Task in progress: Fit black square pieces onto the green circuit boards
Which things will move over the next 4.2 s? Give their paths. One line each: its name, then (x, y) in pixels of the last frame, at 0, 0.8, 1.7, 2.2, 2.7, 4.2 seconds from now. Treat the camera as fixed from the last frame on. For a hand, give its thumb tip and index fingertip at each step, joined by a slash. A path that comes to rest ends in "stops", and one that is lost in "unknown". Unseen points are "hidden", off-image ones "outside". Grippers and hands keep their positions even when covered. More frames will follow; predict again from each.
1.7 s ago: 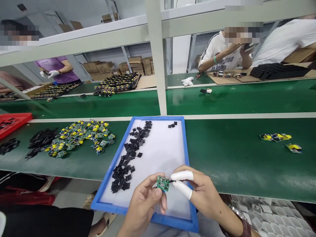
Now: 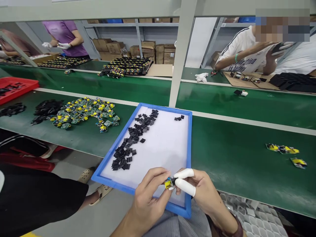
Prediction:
green circuit board with yellow component: (169, 183) (169, 183) (169, 183) (263, 151) hidden (274, 146)
green circuit board with yellow component: (103, 128) (103, 128) (103, 128) (103, 128) (103, 128) (164, 172)
right hand: (176, 184)/(175, 180) (175, 184)/(174, 189) (170, 191)/(172, 184) (266, 144)/(264, 153) unknown

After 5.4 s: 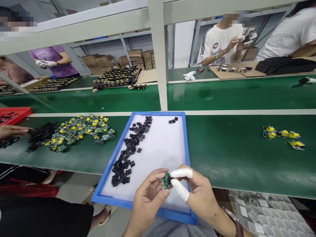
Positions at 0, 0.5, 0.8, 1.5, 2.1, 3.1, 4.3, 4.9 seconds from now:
green circuit board with yellow component: (166, 182) (167, 181) (167, 181) (171, 185) (173, 188) (171, 187) stops
black square piece: (170, 180) (169, 179) (169, 180) (174, 179) (175, 181) (174, 187) (173, 182) hidden
left hand: (166, 190)/(165, 177) (169, 189)/(165, 178) (170, 191)/(166, 181) (172, 189)/(172, 176) (171, 191)/(172, 181) (172, 198)/(167, 186) (170, 191)/(169, 177) (165, 192)/(171, 180)
right hand: (175, 180)/(171, 178) (174, 181)/(170, 179) (175, 184)/(170, 182) (176, 182)/(175, 177) (176, 186)/(178, 179) (180, 191)/(172, 192) (179, 191)/(173, 182) (174, 190)/(170, 184)

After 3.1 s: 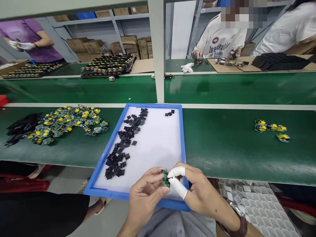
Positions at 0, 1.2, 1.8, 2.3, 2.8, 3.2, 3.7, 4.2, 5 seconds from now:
green circuit board with yellow component: (166, 179) (165, 176) (166, 177) (235, 128) (261, 129) stops
green circuit board with yellow component: hidden hidden hidden hidden (94, 131) (100, 136) (95, 138) (149, 166) (162, 175)
black square piece: (134, 143) (134, 143) (134, 143) (134, 143) (134, 143) (134, 143) (139, 148) (161, 164) (170, 171)
left hand: (167, 189)/(162, 178) (165, 183)/(165, 170) (160, 184)/(166, 172) unknown
right hand: (175, 183)/(167, 184) (174, 182)/(168, 174) (168, 181)/(165, 177) (240, 124)/(234, 126) (225, 129)/(223, 127) (146, 145)/(141, 148) (147, 147)/(141, 152) (166, 166)/(162, 165) (174, 174)/(171, 169)

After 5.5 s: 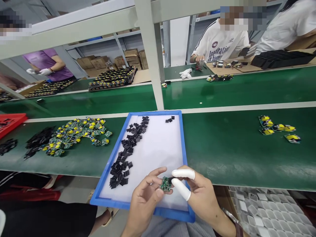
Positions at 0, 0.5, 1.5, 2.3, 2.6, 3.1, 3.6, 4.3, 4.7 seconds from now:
green circuit board with yellow component: (165, 184) (165, 184) (168, 184) (171, 185) (173, 191) (171, 198) (170, 200) stops
black square piece: (171, 180) (169, 181) (171, 184) (173, 182) (175, 185) (174, 189) (172, 187) (173, 189) (171, 190)
left hand: (163, 190)/(163, 184) (169, 194)/(162, 180) (170, 196)/(166, 188) (170, 196)/(169, 182) (170, 198)/(174, 182) (173, 202)/(174, 189) (171, 203)/(172, 192) (170, 202)/(171, 193) (169, 203)/(170, 195)
right hand: (175, 182)/(173, 176) (173, 184)/(169, 181) (175, 189)/(172, 193) (173, 185)/(171, 184) (177, 187)/(176, 188) (178, 189)/(174, 186) (177, 188)/(176, 190) (176, 192)/(178, 192) (176, 192)/(176, 192)

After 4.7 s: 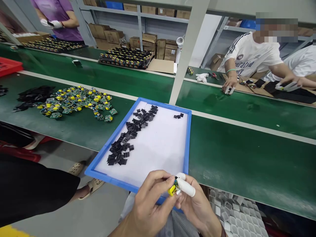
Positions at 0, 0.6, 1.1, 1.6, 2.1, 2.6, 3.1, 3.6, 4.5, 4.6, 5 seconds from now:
green circuit board with yellow component: (174, 188) (173, 188) (168, 187) (168, 180) (169, 178) (166, 176) (169, 180) (169, 179) stops
black square piece: (176, 178) (175, 178) (172, 185) (172, 181) (171, 180) hidden hidden hidden hidden hidden hidden
left hand: (170, 190)/(177, 182) (171, 190)/(177, 181) (169, 192)/(172, 182) (167, 188)/(171, 178) (167, 186)/(171, 177) (165, 186)/(168, 174) (167, 188)/(172, 176) (167, 187)/(172, 176) stops
right hand: (179, 181)/(176, 182) (177, 181)/(174, 180) (173, 189)/(174, 185) (175, 188)/(171, 191) (176, 185)/(176, 191) (177, 184)/(175, 191) (181, 190)/(180, 194) (179, 188)/(178, 193) (175, 180)/(173, 185) (175, 179)/(174, 185) (174, 179)/(171, 181)

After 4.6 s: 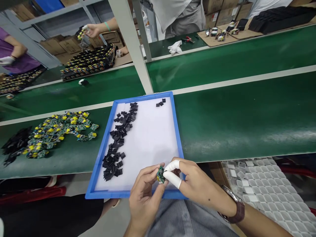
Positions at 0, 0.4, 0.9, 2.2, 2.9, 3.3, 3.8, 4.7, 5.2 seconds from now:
green circuit board with yellow component: (161, 174) (160, 175) (163, 177) (161, 174) (161, 174) (161, 174) (161, 175) (161, 178) (158, 181)
left hand: (164, 183)/(161, 174) (162, 184)/(159, 173) (165, 186)/(163, 174) (164, 182)/(162, 172) (165, 181)/(162, 170) (164, 180)/(162, 168) (164, 181)/(163, 168) (158, 181)/(158, 168) (156, 184)/(154, 173)
right hand: (169, 173)/(168, 181) (167, 175)/(164, 178) (169, 178)/(170, 186) (169, 175)/(163, 181) (170, 174)/(159, 177) (168, 173)/(163, 172) (167, 174)/(163, 178) (167, 183)/(161, 173) (163, 187)/(156, 173)

